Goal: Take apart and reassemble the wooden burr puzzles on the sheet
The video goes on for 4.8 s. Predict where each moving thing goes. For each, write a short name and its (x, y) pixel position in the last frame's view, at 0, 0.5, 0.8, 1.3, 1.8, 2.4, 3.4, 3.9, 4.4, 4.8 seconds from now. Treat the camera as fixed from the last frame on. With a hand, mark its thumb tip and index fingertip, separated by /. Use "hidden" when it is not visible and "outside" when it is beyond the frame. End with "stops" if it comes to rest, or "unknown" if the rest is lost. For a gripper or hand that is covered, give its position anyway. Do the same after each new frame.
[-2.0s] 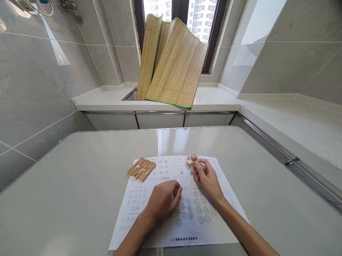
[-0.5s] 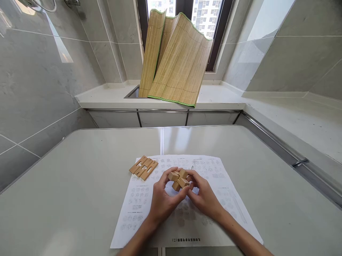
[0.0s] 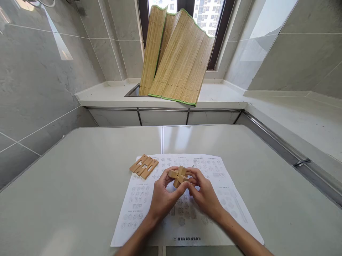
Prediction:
light wooden block burr puzzle: (179, 176) (179, 175) (179, 173) (178, 174) (181, 178) (183, 181) (183, 187) (151, 189) (128, 188) (131, 187)
left hand: (186, 182)/(180, 169) (184, 176)/(182, 171) (167, 164)/(169, 161) (184, 181)/(178, 165) (174, 180)/(172, 162) (177, 191)/(179, 168) (188, 197)/(188, 175) (158, 197)/(153, 176) (137, 188)/(125, 177) (123, 172)/(119, 172)
right hand: (186, 180)/(184, 173) (183, 187)/(182, 169) (182, 184)/(183, 168) (185, 177)/(182, 174) unknown

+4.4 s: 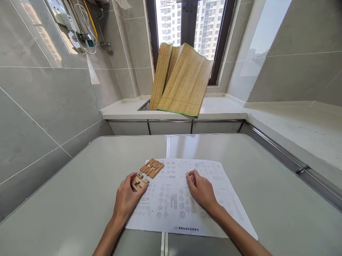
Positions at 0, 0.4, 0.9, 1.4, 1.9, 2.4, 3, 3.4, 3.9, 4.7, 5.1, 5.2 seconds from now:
brown flat-slat wooden burr puzzle: (152, 168) (152, 168) (152, 168) (152, 168) (152, 168) (152, 168) (155, 168) (156, 168) (182, 177) (183, 173) stops
left hand: (147, 184)/(137, 175) (136, 169)/(133, 170) (138, 164)/(138, 165) (139, 164)/(139, 166) (139, 164)/(138, 165) (139, 163)/(138, 164) (156, 175)/(150, 163) (157, 174)/(152, 163) (183, 181)/(178, 171) (178, 180)/(178, 175) (179, 183)/(181, 177) (180, 184)/(181, 180)
right hand: (189, 176)/(189, 181) (189, 176)/(190, 182) (189, 178)/(189, 182) (189, 178)/(190, 183) (190, 176)/(190, 182) (189, 178)/(189, 182) (190, 179)/(189, 183) (190, 178)/(189, 182) (188, 177)/(189, 174) (186, 177)/(192, 165) (188, 173)/(195, 163) (189, 173)/(195, 162)

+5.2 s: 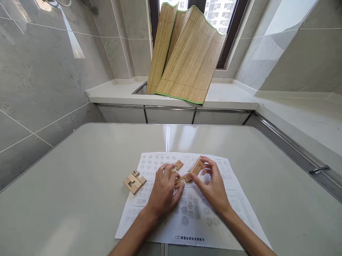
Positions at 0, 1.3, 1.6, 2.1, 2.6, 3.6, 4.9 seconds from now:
brown flat-slat wooden burr puzzle: (186, 174) (192, 174) (192, 175) (192, 175) (192, 175) (190, 181) (189, 180)
left hand: (181, 184)/(182, 180) (183, 175)/(185, 187) (181, 175)/(183, 186) (181, 175)/(183, 187) (182, 175)/(183, 186) (186, 179)/(185, 190) (183, 177)/(184, 190)
right hand: (193, 172)/(201, 160) (205, 183)/(195, 162) (203, 187)/(195, 162) (202, 189)/(194, 162) (203, 187)/(193, 162) (192, 201)/(186, 169) (197, 193)/(187, 167)

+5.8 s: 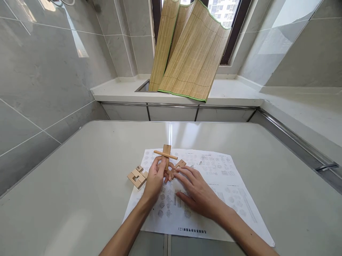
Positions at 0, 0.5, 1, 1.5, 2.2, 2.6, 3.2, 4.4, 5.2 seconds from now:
brown flat-slat wooden burr puzzle: (166, 156) (170, 158) (172, 159) (177, 160) (186, 167) (186, 166) (187, 167) (224, 151) (225, 153)
left hand: (167, 158)/(170, 161) (173, 160)/(175, 166) (172, 161)/(179, 162) (175, 164)/(181, 164) (185, 174)/(190, 179) (183, 172)/(188, 180) (184, 175)/(184, 174) (180, 173)/(174, 180) (148, 181)/(136, 166)
right hand: (179, 192)/(173, 176) (191, 181)/(187, 171) (192, 176)/(189, 171) (202, 160)/(196, 163) (197, 168)/(188, 165) (198, 167)/(192, 166) (195, 167)/(187, 170) (224, 151)/(224, 156) (196, 169)/(197, 175)

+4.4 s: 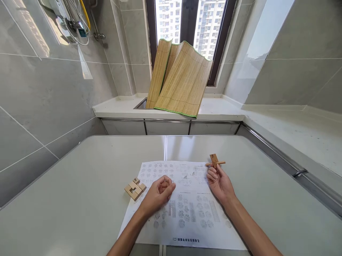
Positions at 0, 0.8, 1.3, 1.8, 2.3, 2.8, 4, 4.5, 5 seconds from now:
light wooden block burr puzzle: (135, 188) (137, 190) (180, 191) (179, 191) (177, 185) (178, 186) (179, 185) (167, 174) (170, 177)
left hand: (175, 182)/(170, 190) (146, 192)/(136, 178) (189, 205)/(184, 178) (181, 207)/(178, 183) (179, 193)/(176, 173) (184, 197)/(178, 176) (187, 202)/(181, 180) (175, 181)/(166, 169) (178, 184)/(169, 171)
right hand: (214, 161)/(215, 166) (189, 178)/(190, 184) (189, 179)/(190, 183) (183, 206)/(189, 197) (192, 178)/(189, 178) (185, 184)/(184, 186) (185, 181)/(185, 184) (182, 186)/(184, 186) (183, 190)/(181, 188)

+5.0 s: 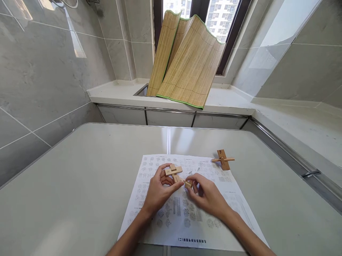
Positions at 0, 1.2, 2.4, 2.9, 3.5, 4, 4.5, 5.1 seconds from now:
light wooden block burr puzzle: (174, 173) (177, 174) (177, 172) (176, 172) (184, 182) (186, 186) (185, 185) (205, 165)
left hand: (184, 182)/(174, 166) (185, 186)/(175, 167) (182, 182)/(175, 166) (183, 183)/(173, 164) (192, 196)/(183, 174) (196, 201)/(191, 178) (194, 200)/(188, 175) (184, 181)/(179, 171)
right hand: (188, 188)/(186, 185) (203, 166)/(198, 169) (199, 174)/(195, 165) (202, 173)/(192, 166) (192, 179)/(185, 177) (190, 182)/(184, 180) (193, 180)/(195, 194) (207, 164)/(209, 172)

